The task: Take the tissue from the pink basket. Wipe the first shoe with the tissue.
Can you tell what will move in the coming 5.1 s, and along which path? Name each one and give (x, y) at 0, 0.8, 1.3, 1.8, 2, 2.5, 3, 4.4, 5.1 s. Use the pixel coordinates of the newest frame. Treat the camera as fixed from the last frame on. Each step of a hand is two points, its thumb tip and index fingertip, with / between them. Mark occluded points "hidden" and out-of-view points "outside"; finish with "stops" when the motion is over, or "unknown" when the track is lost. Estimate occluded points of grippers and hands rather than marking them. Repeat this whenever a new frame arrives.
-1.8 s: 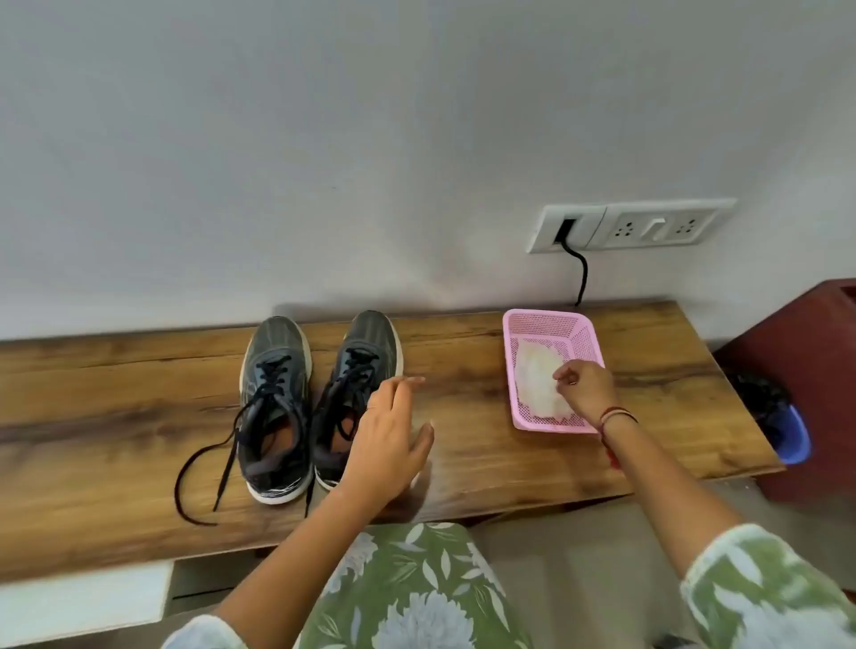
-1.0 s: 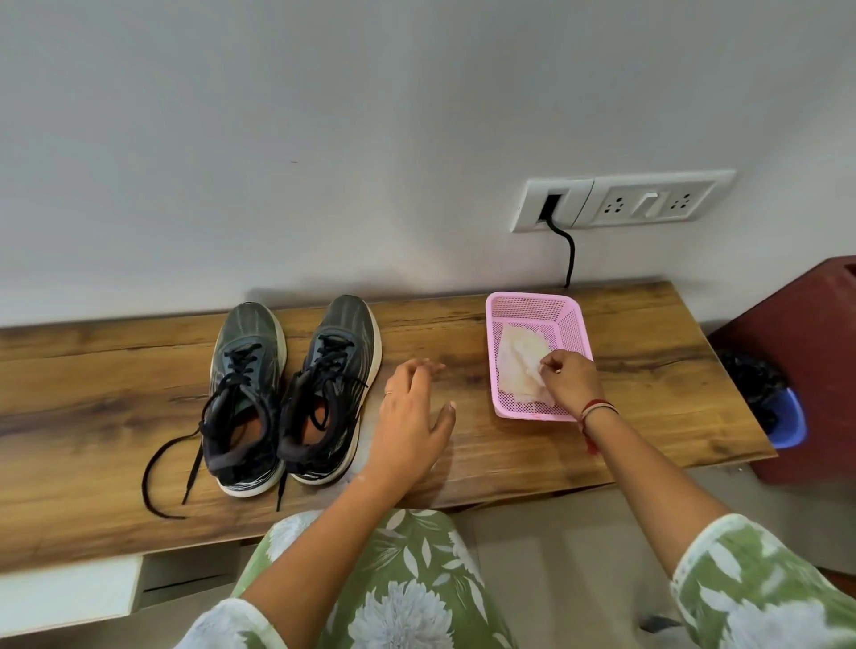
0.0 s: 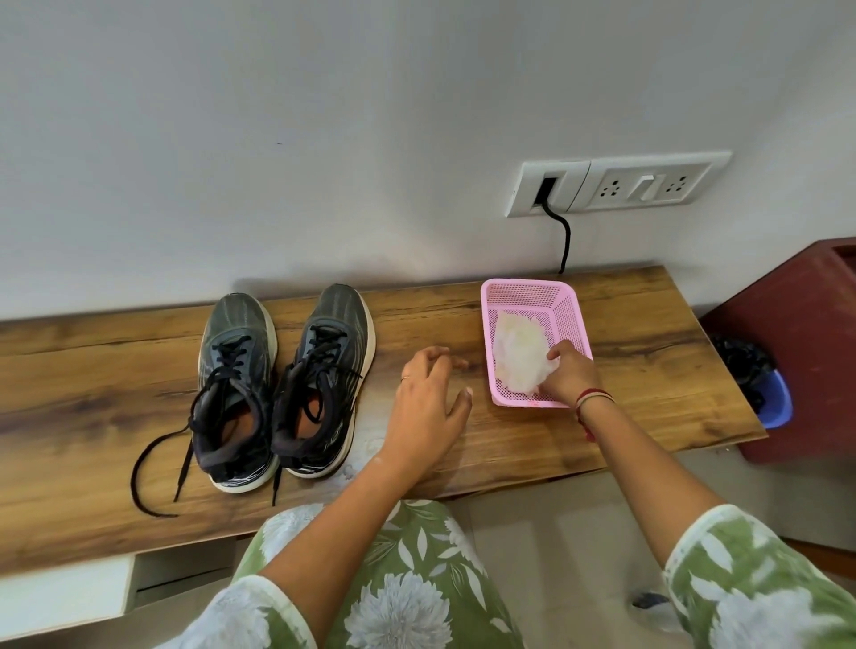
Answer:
white tissue: (523, 355) (523, 347) (523, 350) (491, 334) (438, 347) (371, 397) (367, 416) (487, 559) (434, 508)
grey and black sneaker: (324, 380) (324, 380) (324, 380) (324, 380) (324, 380) (324, 380) (318, 377) (312, 469) (344, 505)
left hand: (468, 385)/(464, 361) (518, 365)/(518, 361) (506, 331)/(509, 334) (486, 316)/(501, 318) (430, 349)/(444, 348) (375, 442)/(371, 406) (316, 463)/(311, 425) (254, 430)/(300, 433) (302, 521)/(311, 535)
right hand: (541, 388)/(550, 359) (535, 355)/(535, 340) (543, 358)/(543, 343) (496, 342)/(519, 310) (421, 391)/(447, 317) (380, 379)/(365, 363) (365, 382)/(352, 374) (505, 583)/(449, 461) (419, 459)/(403, 474)

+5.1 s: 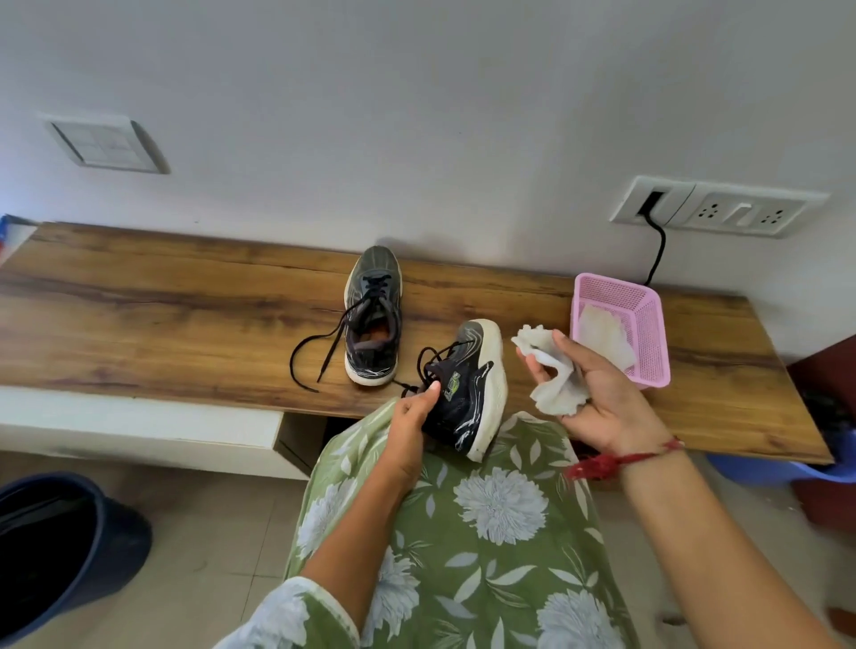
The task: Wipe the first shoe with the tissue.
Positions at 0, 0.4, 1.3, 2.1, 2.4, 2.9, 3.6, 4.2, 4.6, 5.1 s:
white tissue: (554, 372) (521, 371) (518, 373) (520, 364) (521, 384) (522, 385) (525, 385) (521, 358) (512, 375) (504, 392)
grey and black sneaker: (464, 388) (469, 394) (480, 394) (479, 387) (476, 387) (476, 386) (486, 378) (489, 365) (501, 357) (504, 356)
left hand: (440, 384)/(441, 399) (452, 393)/(454, 415) (467, 383)/(466, 422) (464, 371)/(464, 405) (462, 367)/(463, 412) (464, 369)/(470, 407) (477, 349)/(483, 381) (480, 330)/(491, 358) (486, 324)/(500, 350) (487, 315)/(499, 342)
right hand: (547, 339)/(538, 342) (508, 353)/(498, 352) (507, 375)/(508, 367) (506, 367)/(499, 363) (503, 385)/(494, 377) (510, 382)/(497, 375) (522, 380)/(501, 367) (524, 398)/(511, 372) (523, 401)/(508, 384) (517, 413)/(501, 404)

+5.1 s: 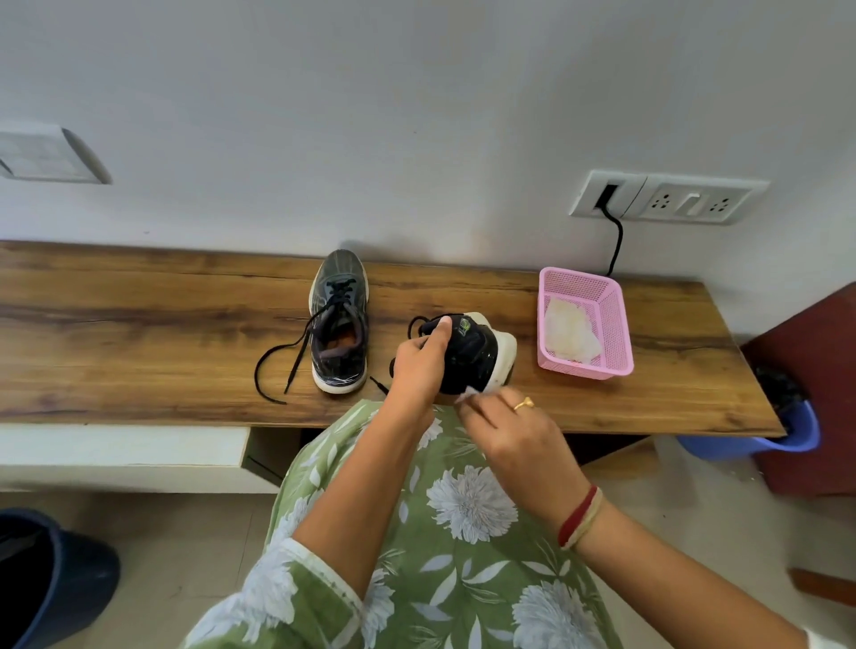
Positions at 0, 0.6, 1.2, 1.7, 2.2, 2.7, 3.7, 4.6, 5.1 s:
white tissue: (468, 393) (504, 355) (485, 368) (478, 371) (427, 345) (424, 347) (489, 364) (518, 368) (469, 348)
grey and black sneaker: (469, 356) (465, 380) (454, 376) (449, 376) (398, 378) (399, 375) (465, 367) (447, 377) (446, 388)
left hand: (449, 317)/(463, 343) (449, 340)/(466, 380) (442, 331)/(458, 374) (430, 335)/(447, 375) (387, 319)/(396, 380) (382, 321)/(402, 367) (446, 331)/(477, 365) (396, 314)/(451, 360) (406, 316)/(456, 367)
right hand: (482, 414)/(466, 406) (489, 342)/(497, 317) (476, 366)/(480, 346) (473, 369)/(472, 355) (421, 341)/(425, 322) (421, 345)/(421, 323) (480, 363)/(480, 339) (507, 340)/(510, 327) (467, 342)/(453, 342)

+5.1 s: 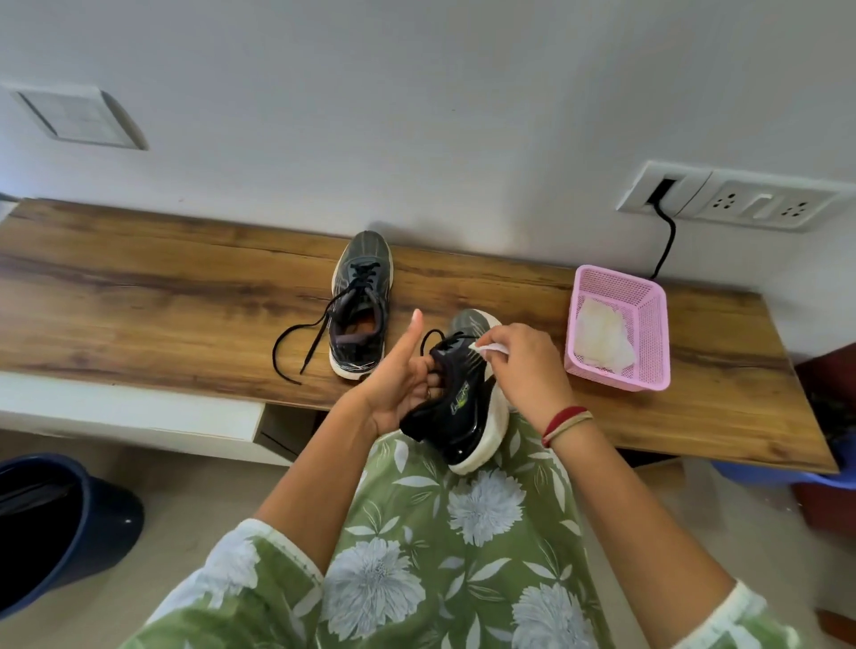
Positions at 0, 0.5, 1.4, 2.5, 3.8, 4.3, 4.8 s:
white tissue: (491, 349) (489, 344) (460, 386) (462, 436) (477, 355) (446, 396) (444, 389)
grey and black sneaker: (463, 389) (453, 363) (444, 368) (450, 372) (458, 376) (448, 366) (451, 366)
left hand: (427, 311)/(476, 368) (430, 353)/(457, 358) (430, 366)/(455, 374) (428, 365)/(455, 367) (433, 378)/(459, 376) (435, 379)/(453, 384) (437, 383)/(451, 387)
right hand: (489, 343)/(474, 341) (484, 338)/(465, 334) (469, 386)/(449, 375) (477, 438)/(450, 433) (476, 353)/(459, 341) (457, 391)/(430, 386) (463, 397)/(441, 386)

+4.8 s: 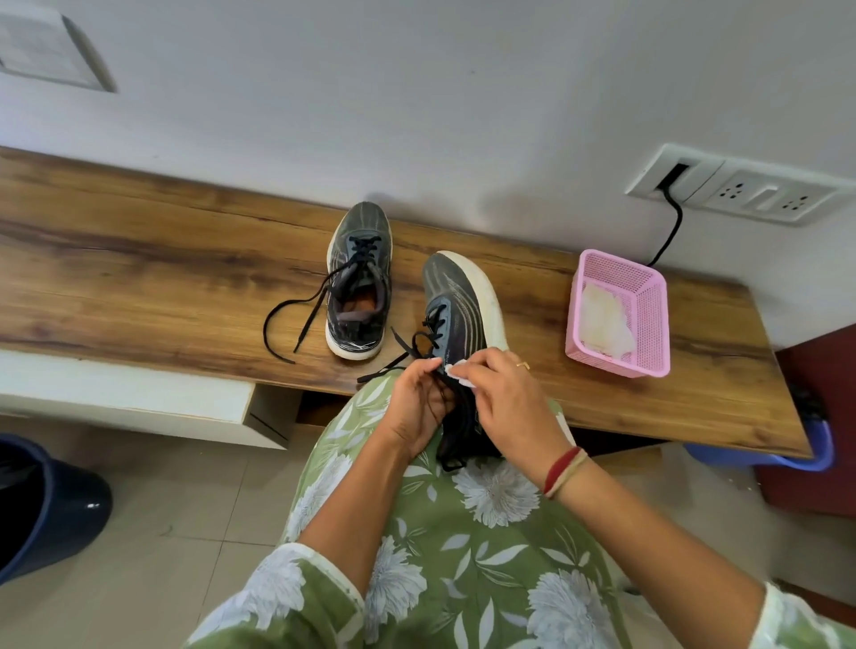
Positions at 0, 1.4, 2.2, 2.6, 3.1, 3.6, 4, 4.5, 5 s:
white tissue: (459, 372) (450, 363) (501, 324) (483, 373) (458, 346) (467, 312) (467, 367) (498, 310) (509, 299)
grey and black sneaker: (464, 348) (460, 352) (468, 360) (467, 358) (460, 360) (464, 365) (470, 359) (488, 330) (478, 337)
left hand: (449, 365)/(462, 370) (421, 340)/(464, 359) (424, 339)/(468, 352) (417, 341)/(464, 359) (411, 339)/(461, 356) (456, 355)/(465, 352) (475, 376)/(478, 362) (484, 363)/(487, 326) (423, 314)/(491, 308)
right hand: (478, 381)/(455, 368) (470, 366)/(447, 363) (484, 308)/(473, 298) (497, 382)/(472, 367) (472, 343)/(452, 332) (472, 308)/(454, 299) (475, 361)/(453, 352) (511, 318)/(488, 290) (523, 307)/(491, 273)

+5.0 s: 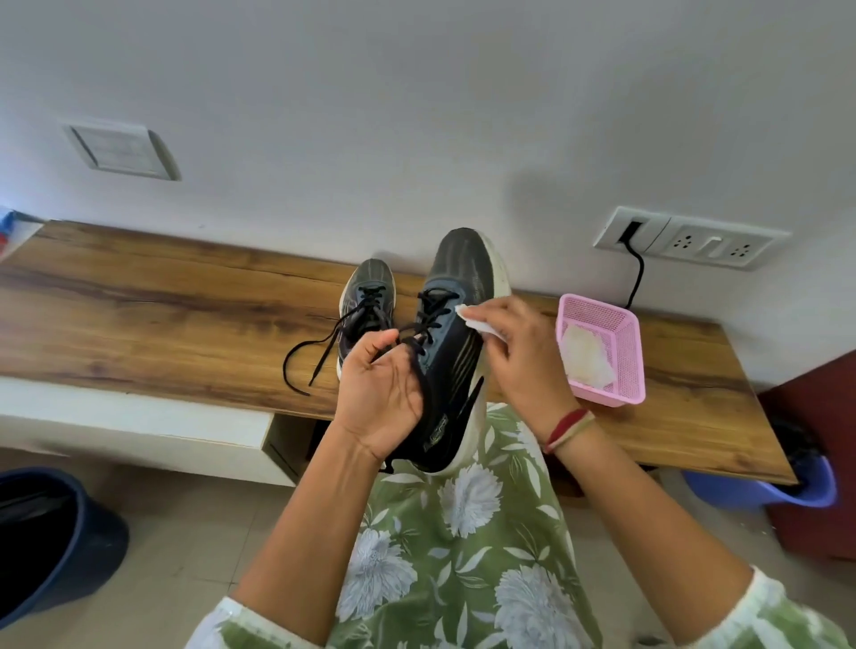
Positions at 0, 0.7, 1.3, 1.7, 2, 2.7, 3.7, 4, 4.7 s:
white tissue: (479, 324) (463, 360) (443, 388) (488, 356) (462, 395) (471, 365) (515, 328) (477, 390) (498, 353)
grey and black sneaker: (452, 351) (465, 359) (463, 369) (452, 390) (448, 397) (448, 385) (448, 383) (432, 395) (431, 397)
left hand: (410, 333)/(461, 328) (404, 321)/(472, 343) (397, 331)/(471, 356) (366, 324)/(465, 355) (362, 331)/(456, 359) (364, 324)/(456, 353) (383, 330)/(448, 357) (381, 331)/(443, 367) (367, 334)/(440, 371)
right hand: (490, 330)/(464, 304) (477, 370)/(453, 347) (460, 400)/(433, 382) (502, 365)/(475, 345) (478, 402)/(448, 383) (489, 386)/(467, 355) (519, 336)/(502, 308) (471, 385)/(455, 370) (492, 356)/(478, 340)

